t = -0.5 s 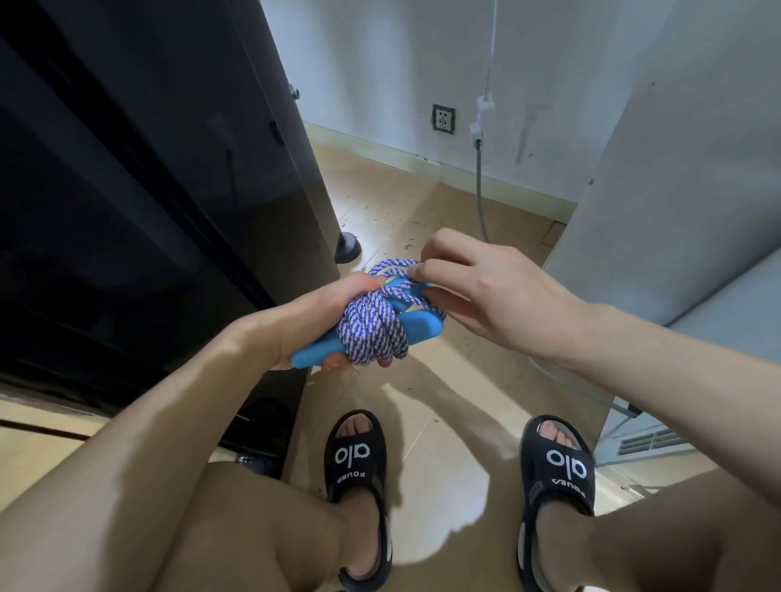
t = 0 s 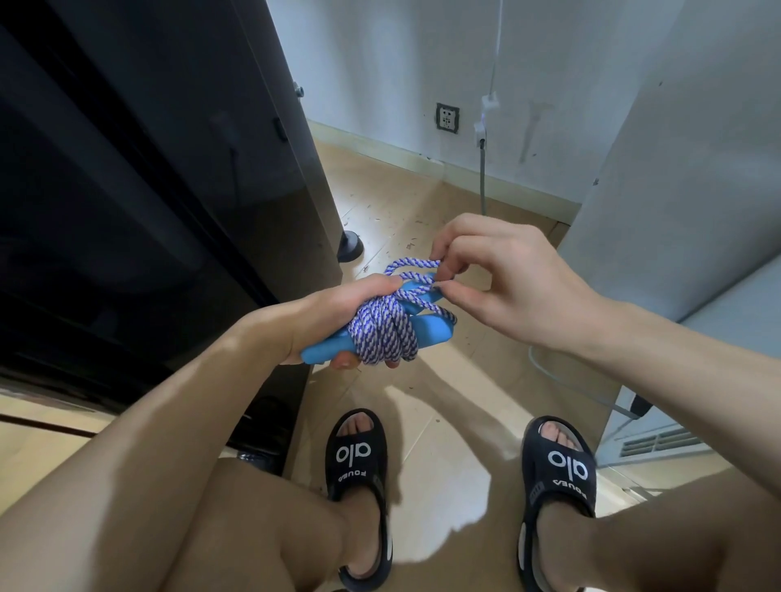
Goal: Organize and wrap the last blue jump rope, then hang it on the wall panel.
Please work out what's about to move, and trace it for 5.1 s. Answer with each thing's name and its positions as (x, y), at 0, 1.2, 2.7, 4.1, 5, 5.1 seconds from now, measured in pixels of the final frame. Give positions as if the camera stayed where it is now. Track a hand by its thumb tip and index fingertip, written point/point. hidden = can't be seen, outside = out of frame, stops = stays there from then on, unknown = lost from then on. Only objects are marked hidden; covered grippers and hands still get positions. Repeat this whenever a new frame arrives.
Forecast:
blue-handled jump rope with purple-white cord: (387, 326) (389, 313) (381, 311) (385, 306) (402, 294) (412, 281)
left hand: (403, 279)/(408, 343) (404, 264)/(413, 320) (399, 259)/(409, 330) (415, 283)/(408, 316) (419, 301)/(407, 297) (430, 289)/(419, 284)
right hand: (450, 281)/(454, 284) (428, 287)/(428, 274) (428, 291)/(405, 286) (416, 263)/(421, 266) (436, 220)/(440, 242) (442, 205)/(444, 225)

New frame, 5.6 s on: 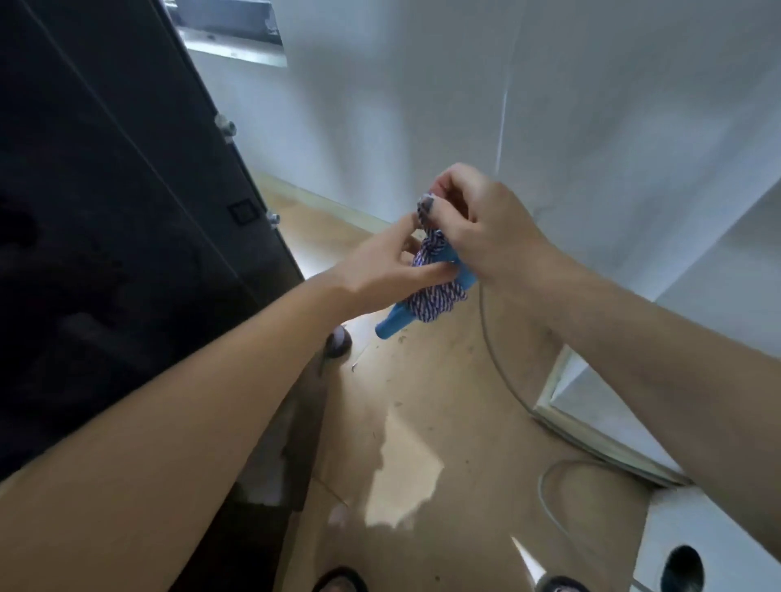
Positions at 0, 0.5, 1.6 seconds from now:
blue-handled jump rope with purple-white cord: (434, 280) outside hidden
left hand: (458, 266)/(449, 225) outside unknown

